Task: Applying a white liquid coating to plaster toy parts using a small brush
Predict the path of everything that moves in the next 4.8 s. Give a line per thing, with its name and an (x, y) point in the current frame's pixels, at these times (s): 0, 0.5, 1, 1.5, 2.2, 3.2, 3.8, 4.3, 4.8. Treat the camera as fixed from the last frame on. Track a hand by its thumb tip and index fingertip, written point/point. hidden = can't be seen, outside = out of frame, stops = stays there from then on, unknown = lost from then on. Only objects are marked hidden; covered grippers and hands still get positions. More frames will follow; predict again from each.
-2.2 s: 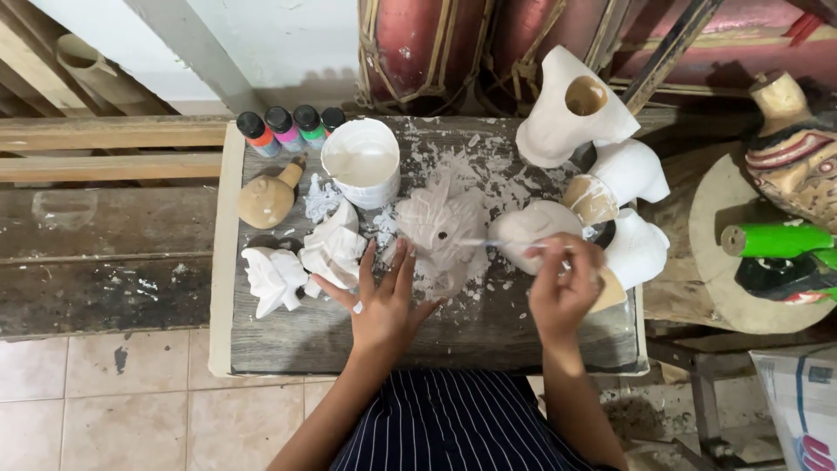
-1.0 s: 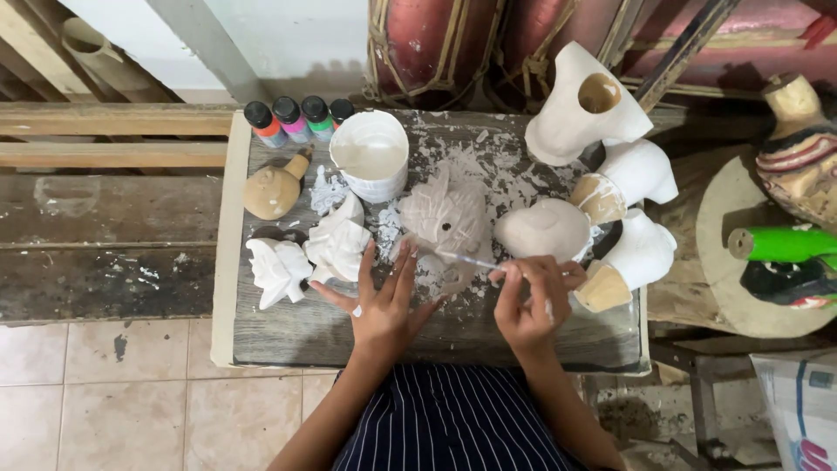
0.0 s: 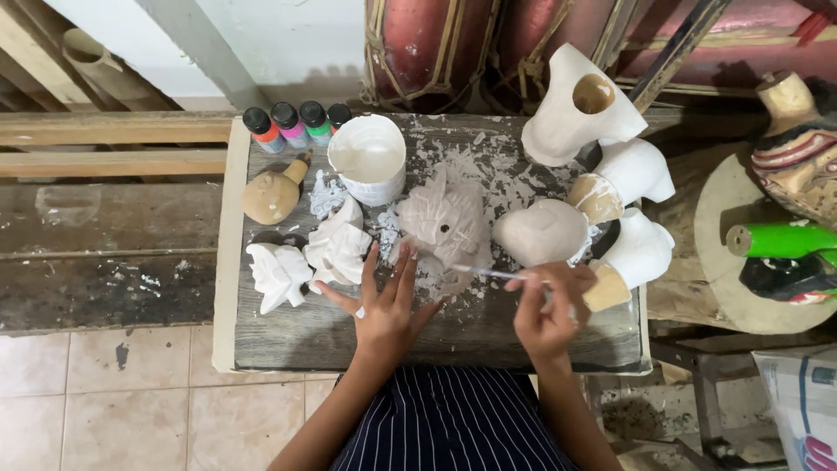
small thin paintbrush: (497, 273) (501, 260) (512, 236) (505, 239) (517, 243) (518, 249) (516, 226) (403, 138) (377, 151)
right hand: (535, 276)/(524, 281) (538, 259)/(526, 266) (566, 241)/(553, 246) (563, 237)/(550, 242) (583, 239)/(567, 239) (579, 242)/(560, 246) (588, 226)/(571, 225) (424, 124)/(417, 128) (381, 152)/(379, 150)

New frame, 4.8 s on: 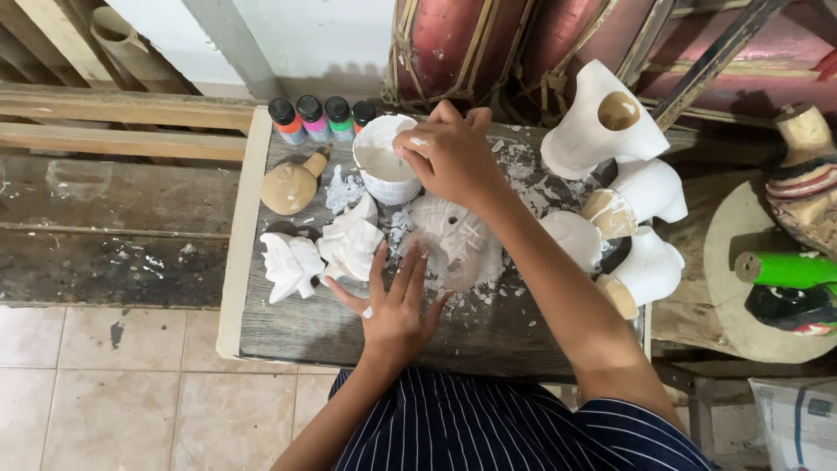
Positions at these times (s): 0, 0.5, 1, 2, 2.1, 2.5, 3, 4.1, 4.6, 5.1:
small thin paintbrush: (400, 149) (528, 206) (525, 262) (518, 274) (525, 267) (527, 263) (532, 260) (522, 271) (517, 275) (512, 271)
left hand: (452, 288)/(422, 256) (437, 287)/(425, 257) (453, 290)/(428, 254) (435, 288)/(425, 256) (435, 289)/(426, 255) (436, 288)/(426, 255) (444, 286)/(427, 258) (434, 292)/(428, 256) (439, 293)/(426, 257) (438, 300)/(427, 258)
right hand: (404, 151)/(402, 149) (603, 187)/(585, 194) (585, 253)/(567, 260) (573, 260)/(556, 267) (578, 257)/(562, 264) (586, 253)/(569, 260) (588, 253)/(570, 259) (578, 264)/(562, 268) (576, 264)/(559, 271) (558, 266)/(542, 271)

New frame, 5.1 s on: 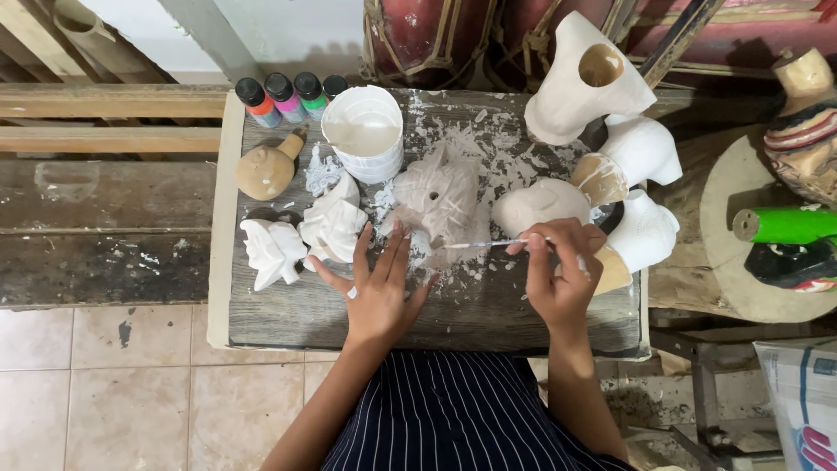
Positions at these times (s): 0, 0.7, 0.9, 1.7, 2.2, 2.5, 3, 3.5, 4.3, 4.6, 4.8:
small thin paintbrush: (492, 243) (484, 263) (483, 264) (485, 256) (492, 267) (498, 266) (492, 269) (504, 242) (474, 226) (486, 221) (495, 214)
right hand: (538, 236)/(523, 241) (520, 255)/(504, 260) (529, 256)/(515, 262) (529, 249)/(514, 258) (535, 262)/(522, 268) (545, 263)/(532, 268) (536, 259)/(520, 267) (559, 231)/(547, 241) (497, 208)/(490, 219) (514, 198)/(503, 214) (540, 192)/(526, 208)

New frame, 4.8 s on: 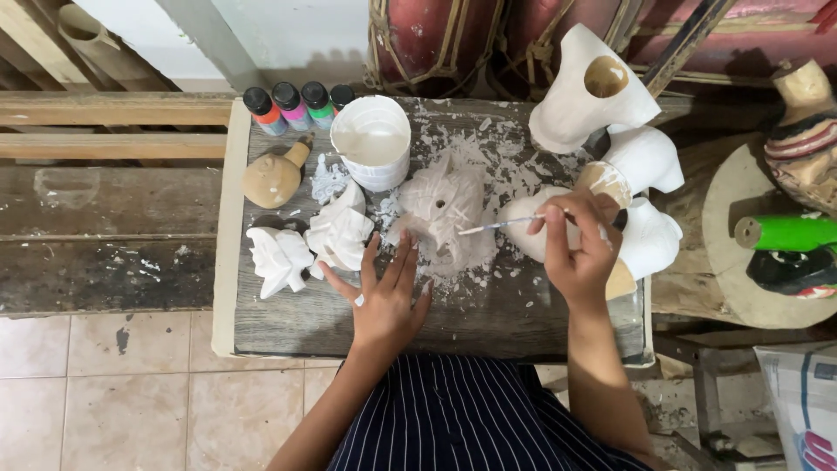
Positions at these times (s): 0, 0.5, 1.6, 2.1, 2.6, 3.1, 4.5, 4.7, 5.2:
small thin paintbrush: (505, 224) (522, 230) (525, 229) (527, 229) (526, 225) (523, 220) (496, 203) (501, 201) (507, 180)
right hand: (550, 202)/(535, 217) (577, 220)/(561, 229) (584, 224)/(566, 230) (581, 222)/(565, 230) (578, 223)/(562, 232) (579, 218)/(563, 224) (542, 182)/(527, 192) (542, 183)/(526, 196) (555, 159)/(542, 168)

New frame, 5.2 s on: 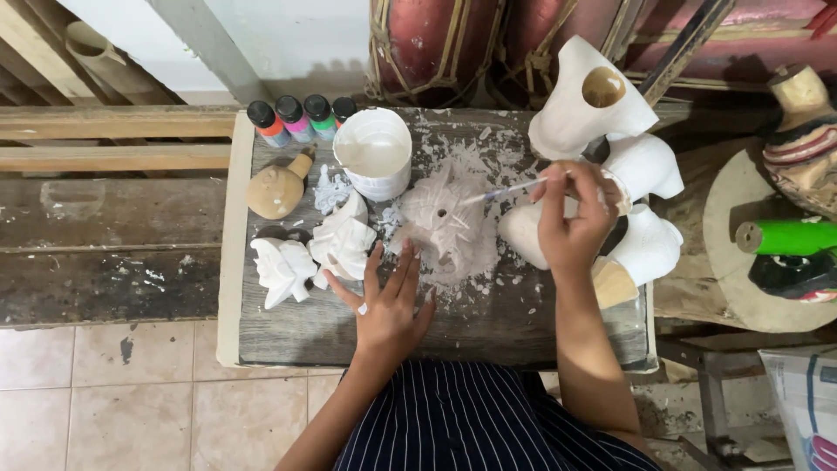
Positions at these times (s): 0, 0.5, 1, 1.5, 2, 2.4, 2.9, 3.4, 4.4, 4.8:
small thin paintbrush: (507, 190) (519, 184) (512, 214) (501, 239) (496, 247) (487, 213) (379, 143) (381, 137) (481, 241) (466, 259)
left hand: (427, 287)/(418, 255) (411, 273)/(411, 246) (403, 257)/(392, 236) (420, 263)/(410, 240) (428, 269)/(409, 247) (430, 266)/(408, 244) (422, 272)/(407, 246) (430, 272)/(405, 244) (424, 270)/(405, 247) (423, 269)/(405, 246)
right hand: (555, 169)/(542, 178) (563, 166)/(552, 171) (560, 196)/(544, 207) (548, 228)/(535, 232) (544, 240)/(531, 247) (546, 207)/(530, 210) (381, 133)/(393, 138) (394, 129)/(387, 132) (531, 243)/(515, 240) (508, 258)/(496, 259)

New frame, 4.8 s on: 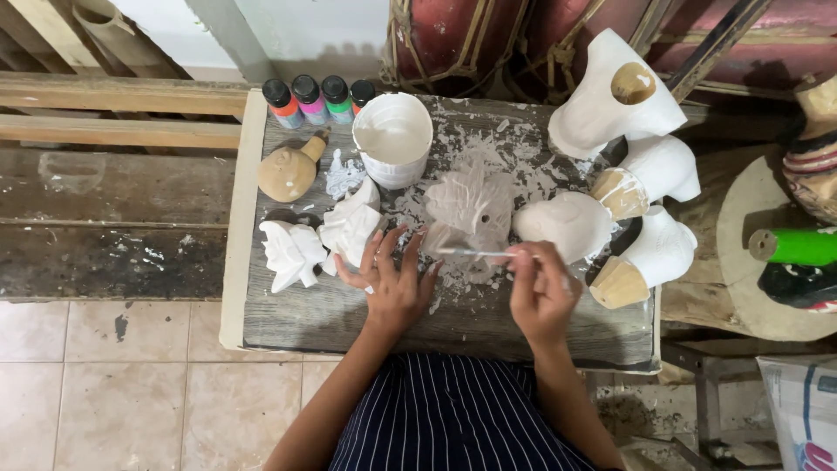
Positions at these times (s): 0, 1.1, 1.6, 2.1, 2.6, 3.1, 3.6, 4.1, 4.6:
small thin paintbrush: (481, 253) (484, 240) (487, 230) (493, 237) (482, 255) (489, 258) (507, 250) (508, 243) (486, 241)
right hand: (524, 253)/(512, 254) (527, 242)/(517, 240) (530, 231)/(518, 232) (534, 241)/(523, 238) (531, 253)/(519, 255) (533, 263)/(523, 266) (553, 255)/(538, 259) (556, 249)/(546, 247) (530, 248)/(519, 250)

